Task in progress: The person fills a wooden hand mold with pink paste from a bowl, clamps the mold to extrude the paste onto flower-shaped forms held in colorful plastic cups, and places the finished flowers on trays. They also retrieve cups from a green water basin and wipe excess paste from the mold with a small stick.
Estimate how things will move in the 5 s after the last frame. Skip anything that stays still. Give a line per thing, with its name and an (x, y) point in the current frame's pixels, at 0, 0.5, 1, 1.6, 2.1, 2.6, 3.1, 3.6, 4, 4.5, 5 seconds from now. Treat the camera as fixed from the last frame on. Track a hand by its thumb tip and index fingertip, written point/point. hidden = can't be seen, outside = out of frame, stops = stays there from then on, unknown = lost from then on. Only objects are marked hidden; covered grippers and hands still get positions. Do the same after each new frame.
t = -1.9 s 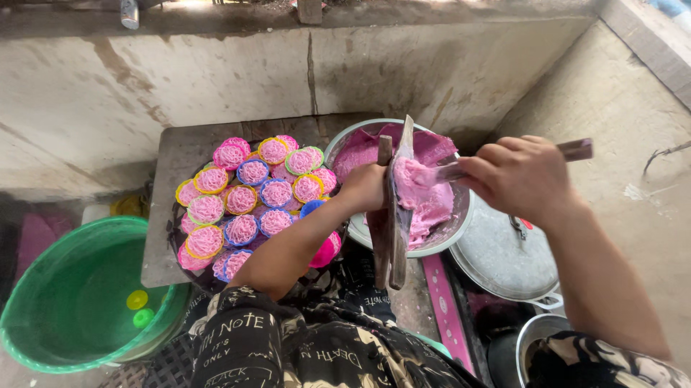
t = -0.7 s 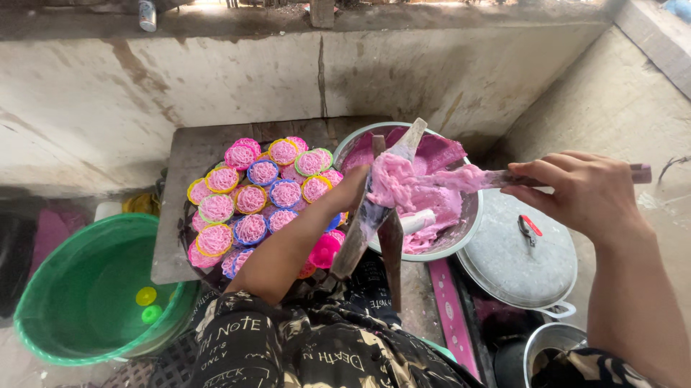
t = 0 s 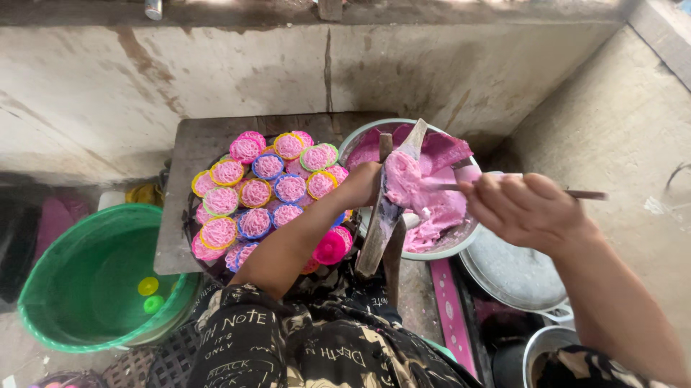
wooden press mold with metal nozzle: (391, 194) (393, 182) (394, 164) (398, 164) (371, 149) (299, 134) (234, 218) (286, 175) (326, 153) (387, 214) (366, 185)
wooden press plunger with white peg: (393, 228) (380, 202) (383, 201) (382, 206) (377, 203) (366, 201) (433, 190) (359, 149) (367, 142) (446, 194) (405, 148)
wooden-handled spatula knife: (491, 190) (445, 199) (449, 198) (449, 205) (442, 206) (430, 218) (419, 231) (419, 231) (419, 231) (419, 231) hidden
left hand: (392, 186)/(392, 178) (394, 169)/(394, 161) (389, 160)/(385, 157) (391, 162)/(388, 158) (380, 144)/(384, 148) (330, 141)/(344, 126) (252, 226)/(264, 180) (292, 205)/(285, 187) (320, 171)/(311, 153) (357, 108)/(382, 84) (321, 63)/(354, 53)
right hand: (483, 189)/(476, 182) (459, 210)/(460, 203) (454, 211)/(466, 205) (450, 216)/(458, 210) (452, 216)/(455, 210) (439, 222)/(389, 208) (453, 227)/(405, 184) (345, 232)/(373, 147) (339, 224)/(390, 120) (488, 243)/(395, 244) (470, 209)/(416, 241)

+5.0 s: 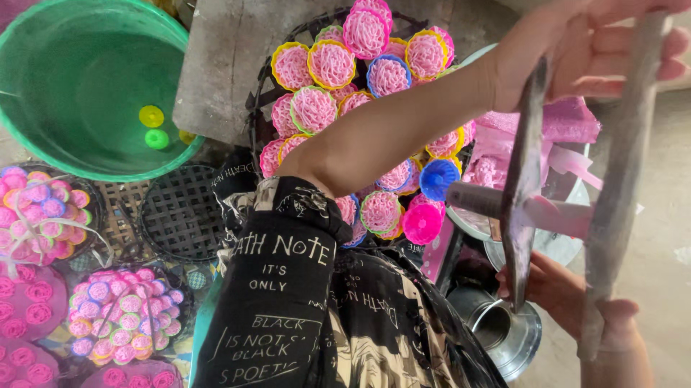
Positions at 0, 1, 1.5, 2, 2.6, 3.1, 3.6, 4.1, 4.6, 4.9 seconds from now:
wooden press mold with metal nozzle: (519, 199) (495, 196) (485, 188) (516, 233) (452, 229) (459, 232) (463, 228) (437, 207) (549, 189) (482, 171)
wooden press plunger with white peg: (615, 199) (542, 196) (524, 195) (587, 236) (491, 233) (493, 236) (490, 229) (467, 208) (570, 193) (498, 167)
left hand: outside/(672, 12) (522, 3)/(543, 35) (511, 9)/(528, 43) (562, 42)/(569, 99) (451, 71)/(458, 113) (455, 71)/(450, 111) (459, 69)/(446, 108) (437, 51)/(430, 86) (170, 122)/(239, 108) (72, 182)/(122, 167)
right hand: (639, 311)/(512, 256) (560, 292)/(513, 269) (531, 282)/(506, 254) (593, 323)/(505, 275) (520, 287)/(486, 289) (525, 293)/(500, 295) (525, 290)/(503, 291) (491, 274)/(477, 266) (533, 236)/(521, 236) (471, 186)/(464, 192)

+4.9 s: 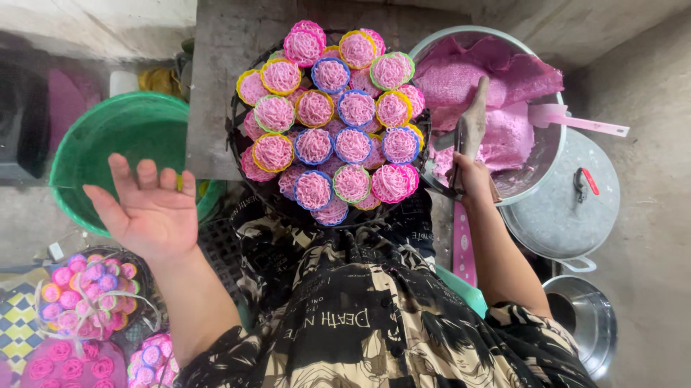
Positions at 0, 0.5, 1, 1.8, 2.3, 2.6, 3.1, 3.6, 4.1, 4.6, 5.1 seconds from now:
wooden press mold with metal nozzle: (460, 136) (446, 124) (451, 127) stops
wooden press plunger with white peg: (473, 127) (457, 116) (451, 117) stops
green plastic basin: (135, 164) (135, 164) (135, 164) (135, 164) (135, 164) (135, 164) (135, 164) (133, 163) (107, 211) (110, 209) (175, 212)
black woven tray of filled flower cups: (329, 127) (329, 127) (329, 127) (327, 111) (321, 106) (324, 83) stops
left hand: (90, 193)/(124, 171) (133, 192)/(157, 170) (194, 180)/(208, 168) (248, 119)/(283, 110) (236, 113)/(262, 97) (226, 80)/(255, 64) (149, 149)/(162, 144) (140, 200)/(157, 230) (125, 263)/(126, 267) (138, 330)/(129, 325) (133, 302)/(87, 303)
right hand: (456, 153)/(452, 162) (437, 145)/(436, 155) (477, 144)/(478, 140) (407, 135)/(370, 130) (399, 144)/(371, 141) (403, 147)/(380, 144) (401, 160)/(386, 156) (390, 183)/(384, 176) (381, 200)/(375, 191) (275, 208)/(267, 188) (272, 225)/(267, 215)

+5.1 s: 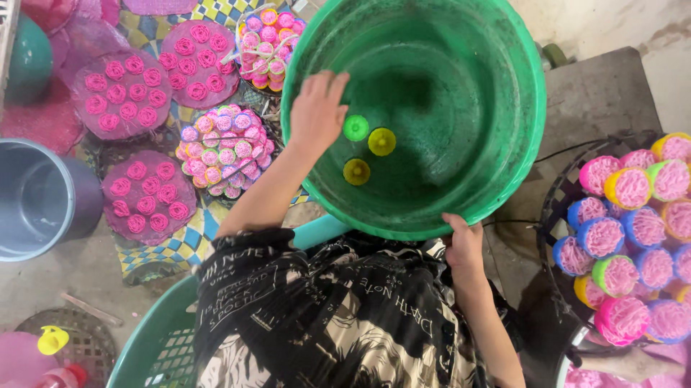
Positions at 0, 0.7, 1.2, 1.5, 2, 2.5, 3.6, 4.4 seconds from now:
green plastic basin: (413, 113) (417, 117) (418, 116) (418, 116) (419, 117) (418, 118) (419, 96) (411, 106)
small green plastic cup: (355, 127) (378, 111) (389, 148) (385, 157) (357, 178) (383, 153) (328, 137) (339, 109)
small yellow plastic cup: (381, 141) (381, 141) hidden hidden hidden (391, 160) (336, 132) (390, 116)
small yellow plastic cup: (356, 171) (356, 171) (356, 171) (356, 171) (374, 169) (396, 165) (340, 130) (414, 127)
left hand: (341, 117)/(337, 82) (386, 129)/(389, 104) (382, 156)/(406, 136) (372, 171)/(403, 149) (358, 188)/(379, 169) (391, 157)/(407, 152) (327, 130)/(318, 120) (327, 108)/(314, 107)
right hand: (446, 215)/(451, 204) (446, 219)/(448, 209) (447, 218)/(448, 208) (447, 219)/(449, 208) (448, 218)/(449, 207) (446, 219)/(449, 208) (458, 203)/(464, 189) (454, 211)/(453, 203)

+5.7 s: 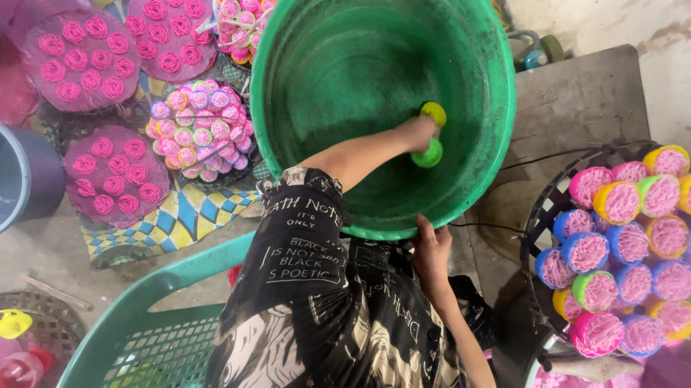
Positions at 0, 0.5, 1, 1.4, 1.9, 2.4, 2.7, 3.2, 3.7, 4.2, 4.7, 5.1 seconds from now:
green plastic basin: (382, 108) (384, 106) (384, 97) (376, 99) (280, 69) outside (393, 21) (395, 35) stops
small green plastic cup: (426, 152) (432, 135) (320, 39) (261, 67) outside outside (352, 62) (388, 95) (434, 265) outside (670, 328) (659, 315)
small yellow plastic cup: (432, 129) (388, 91) (330, 39) (271, 66) outside outside (358, 56) (397, 97) (507, 190) (690, 345) (659, 317) (647, 306)
small yellow plastic cup: (433, 113) (392, 82) (338, 41) (284, 64) outside outside (363, 53) (404, 99) (508, 189) (680, 339) (649, 309) (637, 301)
left hand: (433, 141)/(442, 136) (433, 117)/(436, 116) (311, 34)/(319, 16) (276, 71)/(284, 54) outside outside (356, 48)/(356, 29) (378, 95)/(390, 80) (441, 252)/(447, 242) (472, 169)/(475, 165) (456, 192)/(458, 186) (454, 196)/(459, 189)
right hand: (423, 217)/(420, 216) (423, 214)/(420, 212) (428, 198)/(427, 193) (435, 181)/(432, 178) (431, 209)/(421, 198) (427, 202)/(419, 192) (426, 200)/(420, 190) (412, 214)/(432, 189) (416, 279)/(465, 246) (650, 337)/outside (630, 317)/outside (618, 304)/(689, 314)

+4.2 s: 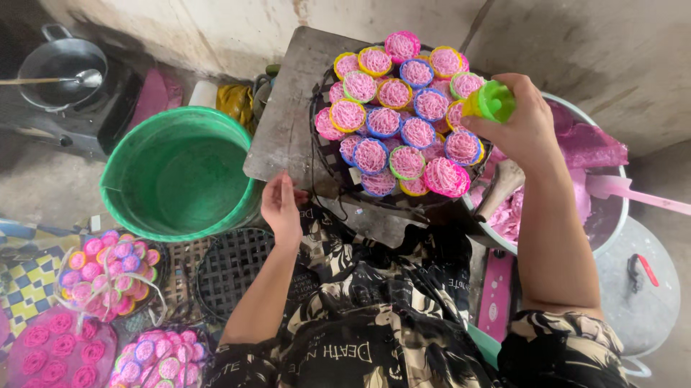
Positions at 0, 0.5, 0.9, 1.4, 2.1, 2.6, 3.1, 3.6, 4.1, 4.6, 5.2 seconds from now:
wooden press mold with metal nozzle: (499, 188) (499, 188) (499, 188) (499, 188) (499, 188) (499, 188) (506, 175) (493, 141) (415, 110) (230, 140) (301, 171)
wooden press plunger with white peg: (505, 181) (505, 181) (505, 181) (505, 181) (505, 181) (505, 181) (520, 169) (537, 136) (440, 102) (208, 145) (324, 164)
small green plastic cup: (496, 101) (475, 105) (466, 106) (440, 136) (415, 130) (398, 142) stops
small yellow plastic cup: (479, 105) (463, 108) (457, 111) (436, 143) stops
small yellow plastic cup: (471, 109) (455, 113) (450, 116) (462, 113) (462, 113) (462, 113) (462, 113) (462, 113) (462, 113) (458, 113) (467, 114)
left hand: (286, 180)/(288, 175) (318, 196)/(316, 190) (322, 198)/(319, 190) (321, 199)/(319, 191) (322, 200)/(319, 191) (318, 200)/(315, 191) (319, 199)/(315, 190) (412, 193)/(409, 133) (419, 112)/(392, 90) (228, 89)/(228, 73) (344, 171)/(333, 146)
right hand: (462, 128)/(493, 85) (454, 128)/(476, 87) (445, 130)/(471, 87) (425, 169)/(434, 116) (405, 164)/(411, 107) (480, 127)/(496, 83) (495, 188)/(501, 187) (507, 236)/(535, 171) (560, 56)/(570, 33) (467, 123)/(474, 117) (488, 98)/(499, 82)

